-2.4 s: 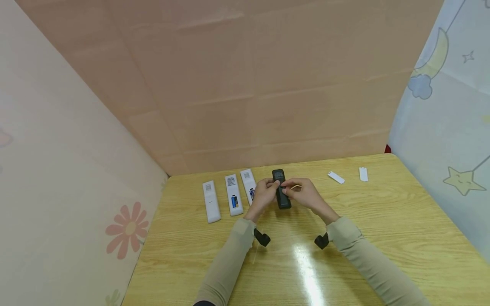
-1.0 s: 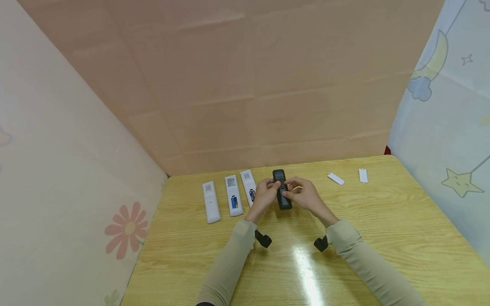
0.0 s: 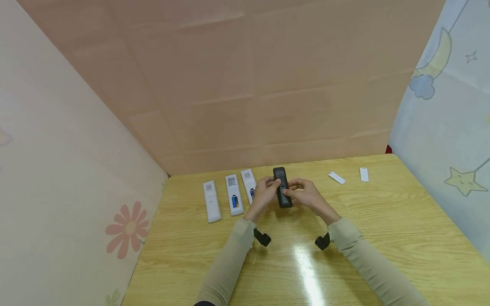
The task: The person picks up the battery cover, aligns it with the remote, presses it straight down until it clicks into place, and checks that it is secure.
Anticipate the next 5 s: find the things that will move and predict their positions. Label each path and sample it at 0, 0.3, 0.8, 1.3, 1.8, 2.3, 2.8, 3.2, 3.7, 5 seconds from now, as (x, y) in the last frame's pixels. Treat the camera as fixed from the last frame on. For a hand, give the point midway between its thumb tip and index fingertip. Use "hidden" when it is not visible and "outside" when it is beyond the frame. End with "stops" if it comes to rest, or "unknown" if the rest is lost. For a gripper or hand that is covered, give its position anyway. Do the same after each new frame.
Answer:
black remote control: (283, 187) (282, 186) (282, 187) (281, 187) (280, 184) (276, 181) (276, 178) (275, 177) (273, 180) (271, 183)
black battery cover: (284, 196) (284, 195) (283, 195) (283, 195) (282, 193) (279, 190) (278, 186) (278, 185) (275, 187) (273, 190)
left hand: (283, 179) (283, 179) (282, 179) (281, 180) (280, 177) (277, 174) (276, 172) (275, 172) (272, 175) (270, 179)

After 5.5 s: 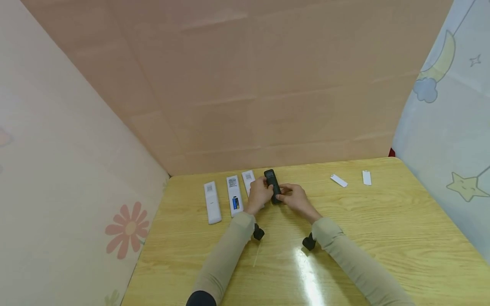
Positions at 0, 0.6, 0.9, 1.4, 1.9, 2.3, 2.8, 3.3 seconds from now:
left hand: (275, 184) (274, 184) (274, 184) (274, 184) (273, 183) (268, 182) (262, 180) (248, 181)
right hand: (283, 193) (281, 192) (281, 192) (281, 192) (281, 192) (286, 188) (295, 185) (305, 181)

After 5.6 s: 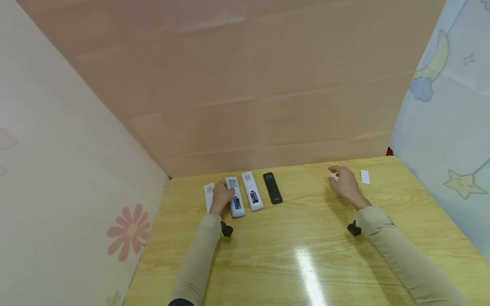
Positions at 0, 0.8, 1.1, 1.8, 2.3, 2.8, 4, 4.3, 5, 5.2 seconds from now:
white battery cover: (335, 178) (335, 179) (335, 179) (336, 180) (338, 182) (336, 183) (326, 181) (324, 180) (320, 179) (319, 178)
right hand: (335, 173) (340, 179) (340, 179) (341, 179) (343, 179) (341, 179) (332, 175) (330, 175) (327, 174) (326, 174)

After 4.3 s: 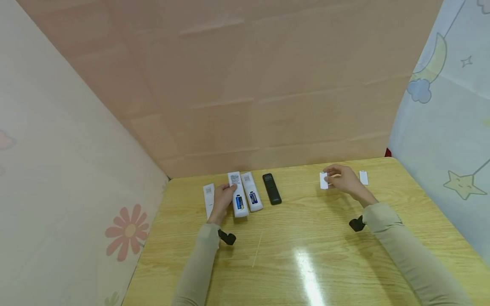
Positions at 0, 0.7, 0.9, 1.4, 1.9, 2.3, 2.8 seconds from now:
white remote with blue batteries: (238, 195) (241, 193) (241, 192) (245, 191) (249, 192) (251, 191) (253, 190)
white battery cover: (324, 180) (320, 179) (319, 178) (315, 178) (311, 181) (305, 182) (302, 182)
left hand: (236, 186) (240, 184) (240, 184) (242, 183) (246, 184) (249, 182) (250, 181)
right hand: (330, 176) (327, 175) (326, 175) (322, 174) (316, 177) (311, 177) (308, 177)

